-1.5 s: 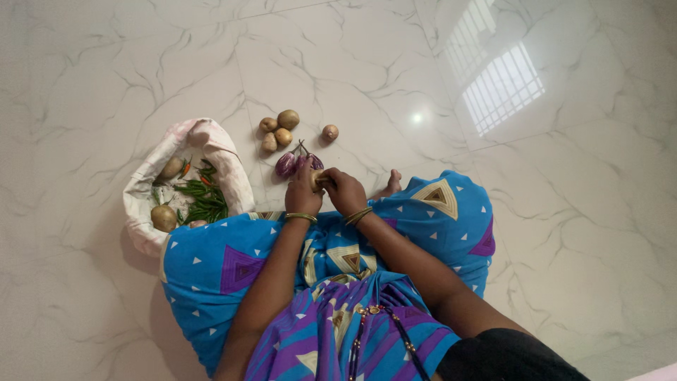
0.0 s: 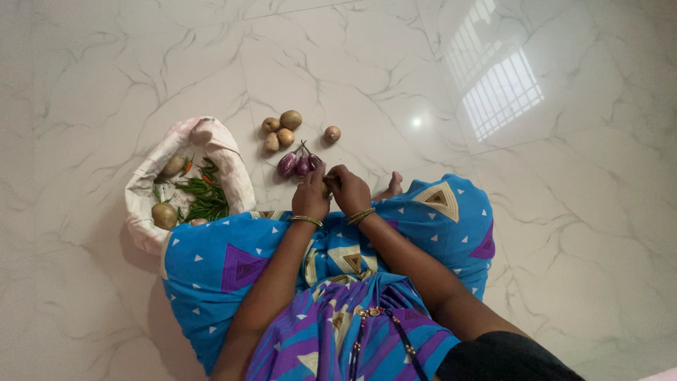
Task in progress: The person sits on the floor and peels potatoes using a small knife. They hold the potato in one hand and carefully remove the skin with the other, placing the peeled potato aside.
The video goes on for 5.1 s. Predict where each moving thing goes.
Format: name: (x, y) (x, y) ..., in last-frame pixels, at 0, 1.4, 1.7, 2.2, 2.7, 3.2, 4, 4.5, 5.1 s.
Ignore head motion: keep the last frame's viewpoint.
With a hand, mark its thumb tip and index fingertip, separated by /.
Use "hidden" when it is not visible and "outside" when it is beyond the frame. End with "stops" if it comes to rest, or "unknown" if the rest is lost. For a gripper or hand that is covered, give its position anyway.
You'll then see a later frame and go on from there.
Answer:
light brown potato: (324, 183) (323, 178) (315, 176) (325, 180) (323, 182) (310, 176) (314, 175) (320, 180) (324, 183)
small dark olive cloth: (330, 181) (337, 169) (329, 175) (336, 169) (335, 171) (324, 180) (328, 183) (332, 178) (333, 179)
left hand: (328, 195)/(324, 163) (329, 181)/(320, 170) (313, 171)/(312, 169) (322, 175)/(325, 173) (327, 178)/(328, 173) (313, 171)/(310, 169) (319, 172)/(312, 170) (327, 175)/(320, 172) (329, 181)/(325, 177)
right hand: (327, 180)/(332, 174) (338, 170)/(339, 179) (328, 178)/(335, 181) (337, 171)/(342, 174) (335, 174)/(339, 175) (327, 183)/(330, 184) (329, 185)/(333, 184) (332, 182)/(336, 181) (334, 181)/(338, 181)

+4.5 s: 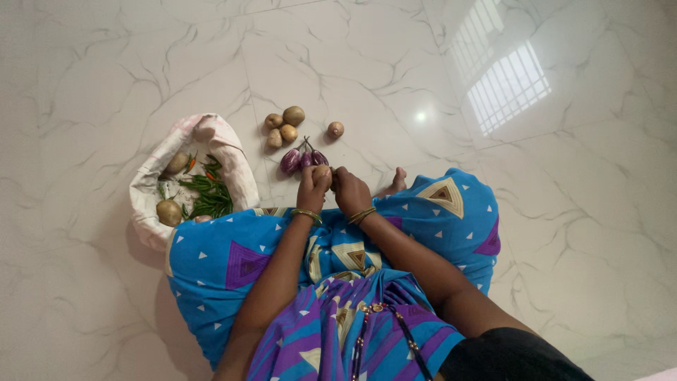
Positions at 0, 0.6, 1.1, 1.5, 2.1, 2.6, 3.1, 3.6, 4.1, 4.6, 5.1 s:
light brown potato: (322, 177) (325, 180) (315, 176) (319, 176) (323, 178) (326, 180) (310, 176) (309, 177) (316, 179) (318, 180) (307, 180)
small dark olive cloth: (333, 175) (335, 176) (326, 180) (331, 178) (333, 173) (332, 172) (315, 190) (324, 175) (322, 180) (324, 181) (318, 186)
left hand: (328, 172)/(321, 169) (330, 178)/(326, 174) (323, 171)/(314, 167) (326, 173)/(318, 168) (328, 174)/(324, 167) (329, 175)/(327, 169) (295, 164)/(310, 164) (294, 160)/(316, 169) (308, 166)/(318, 172) (311, 166)/(318, 172) (291, 156)/(300, 164)
right hand: (333, 179)/(337, 178) (335, 178)/(340, 177) (330, 185)/(332, 185) (333, 181)/(336, 182) (336, 178)/(339, 179) (337, 176)/(338, 174) (320, 196)/(316, 191) (328, 176)/(330, 172) (329, 181)/(320, 175) (331, 179)/(323, 174) (326, 187)/(317, 183)

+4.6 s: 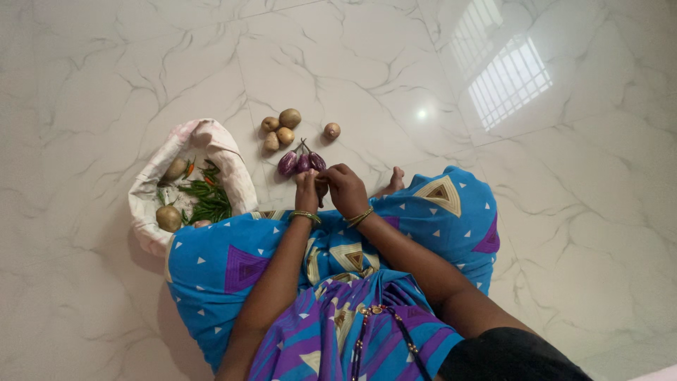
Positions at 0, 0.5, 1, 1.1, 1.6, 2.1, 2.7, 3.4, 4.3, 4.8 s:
small dark olive cloth: (322, 181) (316, 185) (319, 178) (320, 177) (325, 175) (320, 184) (337, 173) (339, 173) (323, 184) (332, 180)
left hand: (309, 165)/(316, 171) (289, 156)/(298, 164) (301, 165)/(301, 170) (294, 165)/(298, 169) (313, 167)/(309, 171) (292, 160)/(291, 164) (312, 166)/(310, 169) (314, 167)/(311, 165) (307, 165)/(304, 162) (307, 169)/(310, 169)
right hand: (329, 179)/(321, 173) (325, 186)/(315, 183) (324, 182)/(325, 172) (324, 181)/(326, 173) (326, 178)/(330, 170) (322, 187)/(322, 178) (336, 175)/(336, 168) (337, 176)/(336, 168) (328, 186)/(324, 177) (332, 180)/(329, 175)

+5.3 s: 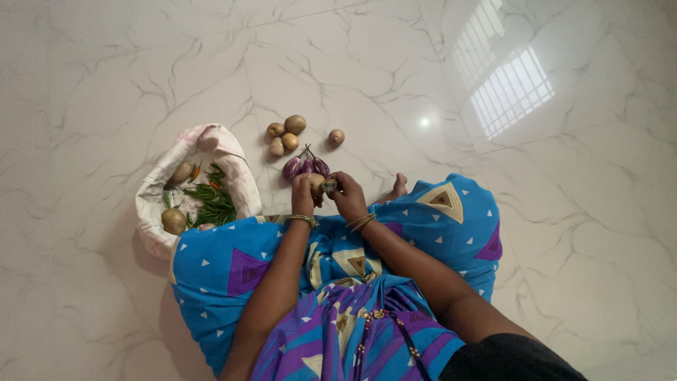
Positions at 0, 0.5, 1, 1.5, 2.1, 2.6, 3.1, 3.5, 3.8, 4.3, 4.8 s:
small dark olive cloth: (330, 186) (330, 187) (335, 182) (341, 178) (339, 180) (319, 184) (325, 180) (328, 179) (340, 173) (337, 182) (328, 183)
left hand: (306, 174)/(311, 173) (306, 174)/(312, 174) (310, 176)/(317, 177) (316, 176)/(324, 176) (315, 175)/(322, 179) (306, 169)/(315, 171) stops
right hand: (331, 191)/(328, 182) (330, 190)/(329, 181) (332, 185)/(331, 180) (339, 181)/(338, 174) (334, 184)/(334, 176) (327, 189)/(323, 182) (332, 186)/(330, 179) (333, 185)/(331, 178) (341, 176)/(339, 170) (340, 183)/(332, 176) (331, 184)/(328, 175)

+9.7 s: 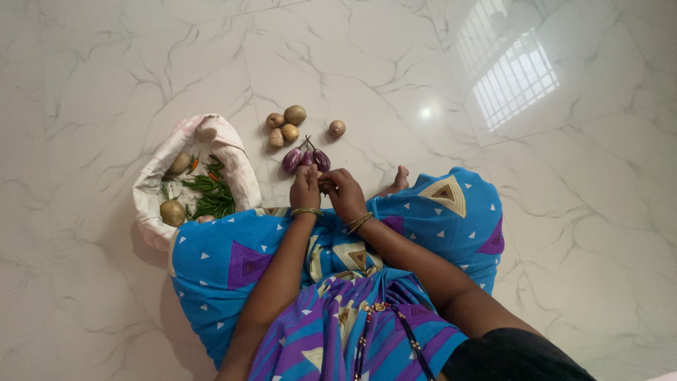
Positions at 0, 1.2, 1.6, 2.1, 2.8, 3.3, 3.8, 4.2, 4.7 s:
small dark olive cloth: (327, 186) (335, 176) (337, 181) (334, 183) (338, 174) (327, 180) (322, 185) (322, 182) (335, 174)
left hand: (314, 166)/(314, 173) (351, 172)/(334, 167) (324, 171)/(324, 170) (329, 173)/(324, 174) (320, 165)/(326, 168) (307, 168)/(314, 175) (301, 165)/(309, 173) (302, 164)/(311, 174) (322, 169)/(326, 177)
right hand: (326, 185)/(323, 179) (333, 172)/(329, 168) (335, 174)/(330, 174) (332, 175)/(328, 174) (334, 173)/(333, 165) (326, 180)/(325, 172) (321, 185)/(320, 178) (323, 181)/(321, 174) (331, 173)/(330, 166)

